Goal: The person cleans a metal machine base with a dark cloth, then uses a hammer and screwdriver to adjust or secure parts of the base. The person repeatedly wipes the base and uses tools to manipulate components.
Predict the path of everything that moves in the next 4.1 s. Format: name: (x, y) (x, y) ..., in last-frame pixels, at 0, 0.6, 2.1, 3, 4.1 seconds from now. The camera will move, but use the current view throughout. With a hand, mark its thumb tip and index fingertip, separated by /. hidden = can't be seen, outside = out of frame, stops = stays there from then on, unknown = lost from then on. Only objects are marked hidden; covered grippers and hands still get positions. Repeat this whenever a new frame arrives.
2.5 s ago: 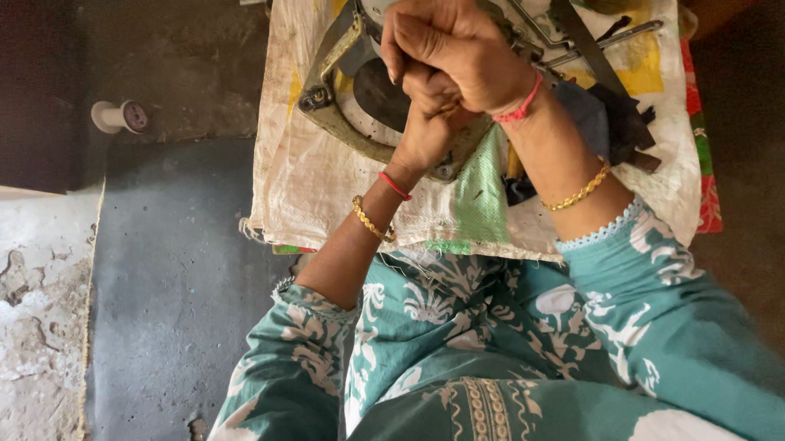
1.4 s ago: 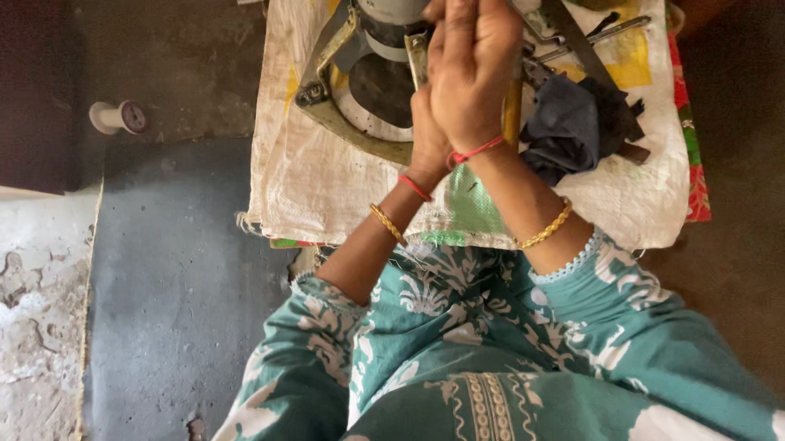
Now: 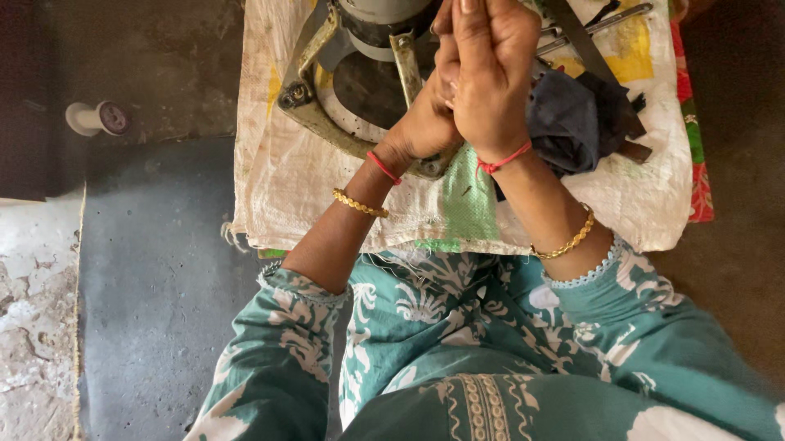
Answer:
left hand: (481, 115)/(478, 35) (469, 90)/(464, 86) (479, 110)/(476, 68) (480, 99)/(458, 97) (470, 109)/(470, 100)
right hand: outside/(446, 47) (463, 10)/(440, 20) outside/(438, 52) (387, 46)/(397, 82) (422, 3)/(418, 62)

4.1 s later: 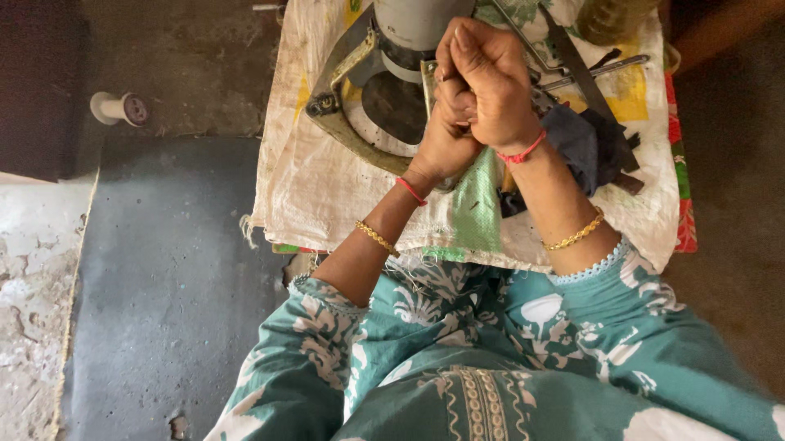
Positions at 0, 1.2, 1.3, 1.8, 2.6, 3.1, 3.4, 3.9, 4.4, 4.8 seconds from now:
yellow and black handled screwdriver: hidden hidden hidden hidden (498, 141) outside outside outside outside outside
left hand: (484, 125)/(486, 117) (500, 132)/(497, 123) (494, 128)/(487, 124) (488, 117)/(478, 88) (522, 145)/(508, 121) (402, 158)/(376, 140) (360, 141)/(340, 128) (365, 139)/(349, 129) (367, 137)/(352, 131) (371, 135)/(358, 133)
right hand: (465, 29)/(453, 77) (428, 83)/(432, 111) (429, 67)/(434, 104) (460, 16)/(444, 61) (511, 82)/(505, 92) outside outside outside outside outside

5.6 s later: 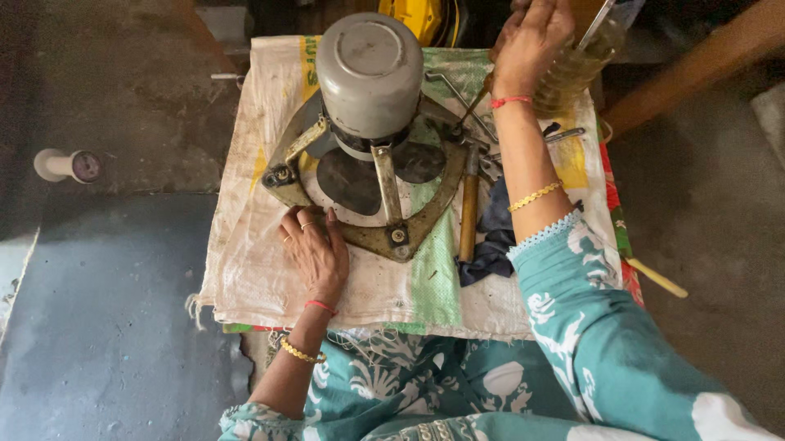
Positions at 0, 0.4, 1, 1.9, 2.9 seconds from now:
left hand: (331, 212)/(318, 210) (335, 213)/(322, 212) (335, 211)/(323, 209) (569, 39)/(553, 26) (526, 23)/(513, 59)
right hand: outside/(526, 11) (509, 0)/(484, 8) outside/(491, 21) (530, 47)/(535, 17) (658, 236)/(661, 235)

